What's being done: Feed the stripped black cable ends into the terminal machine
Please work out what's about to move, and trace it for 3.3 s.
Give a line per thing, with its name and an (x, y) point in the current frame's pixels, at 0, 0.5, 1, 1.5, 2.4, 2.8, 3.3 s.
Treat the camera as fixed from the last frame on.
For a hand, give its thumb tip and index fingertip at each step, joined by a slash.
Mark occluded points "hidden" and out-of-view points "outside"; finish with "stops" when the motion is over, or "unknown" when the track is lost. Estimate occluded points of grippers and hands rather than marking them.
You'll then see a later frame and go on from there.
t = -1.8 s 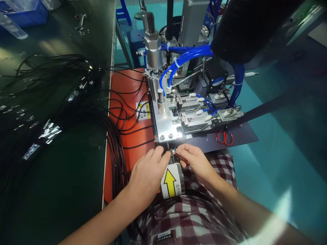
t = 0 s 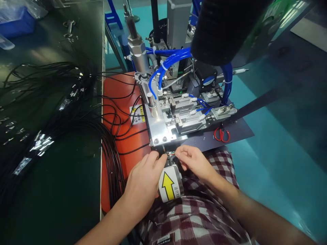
left hand: (155, 169)/(166, 156) (157, 167)/(168, 155) (159, 166)/(169, 155) (157, 169)/(166, 158) (146, 184)/(146, 164) (146, 185)/(145, 165) (143, 155)/(143, 141)
right hand: (174, 151)/(177, 158) (173, 150)/(177, 156) (172, 150)/(176, 156) (172, 151)/(176, 157) (171, 155)/(176, 159) (195, 155)/(192, 160) (200, 167)/(199, 170)

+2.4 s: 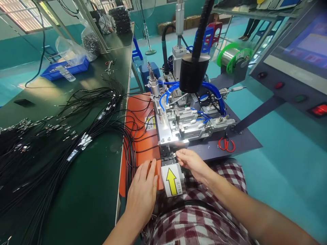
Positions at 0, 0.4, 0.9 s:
left hand: (155, 175)/(155, 161) (154, 177)/(155, 161) (153, 153)/(154, 143)
right hand: (174, 152)/(179, 158) (195, 155)/(194, 162) (200, 166)/(200, 171)

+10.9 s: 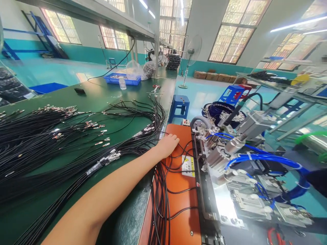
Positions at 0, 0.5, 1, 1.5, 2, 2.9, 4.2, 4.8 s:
left hand: (175, 142)/(178, 143) (202, 243)/(221, 231) outside outside outside outside outside outside

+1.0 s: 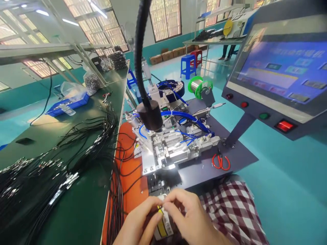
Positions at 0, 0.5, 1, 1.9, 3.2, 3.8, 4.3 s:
black cable with stripped end: (161, 204) (159, 201) (157, 202) (155, 200) (159, 197) (162, 204) (164, 205)
left hand: (162, 214)/(166, 215) (159, 206)/(166, 204) (156, 206)/(161, 208) (155, 201)/(158, 197) (159, 198)/(158, 203) (163, 207)/(165, 211) (164, 209)/(165, 211)
right hand: (166, 202)/(165, 209) (162, 199)/(165, 203) (161, 197)/(162, 207) (154, 202)/(161, 212) (163, 198)/(163, 201) (166, 202)/(168, 210) (168, 203)/(172, 212)

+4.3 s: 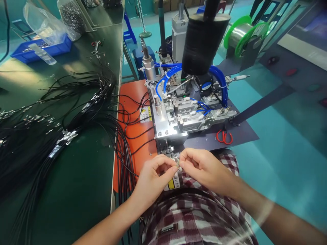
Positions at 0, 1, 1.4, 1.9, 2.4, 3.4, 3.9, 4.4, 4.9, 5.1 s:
black cable with stripped end: (178, 164) (178, 166) (178, 163) (177, 164) (177, 162) (174, 159) (172, 155) (171, 148) stops
left hand: (178, 168)/(178, 169) (180, 169)/(182, 173) (177, 165)/(178, 166) (181, 168)/(176, 165) (178, 165)/(175, 170) (174, 160)/(172, 163) (173, 155)/(170, 160) (162, 155)/(172, 150) stops
right hand: (182, 163)/(186, 170) (184, 164)/(187, 172) (183, 163)/(186, 170) (180, 164)/(185, 171) (180, 159)/(181, 164) (178, 159)/(178, 164) (175, 156)/(178, 162) (176, 146)/(178, 151) stops

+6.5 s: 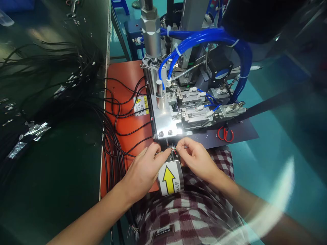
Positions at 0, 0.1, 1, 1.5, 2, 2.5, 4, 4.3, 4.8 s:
left hand: (160, 158)/(171, 149) (160, 158)/(170, 150) (160, 158)/(169, 150) (162, 158)/(170, 150) (162, 159)/(170, 150) (161, 158)/(170, 151) (163, 160)/(170, 153) (162, 160)/(168, 157) (162, 158)/(168, 153)

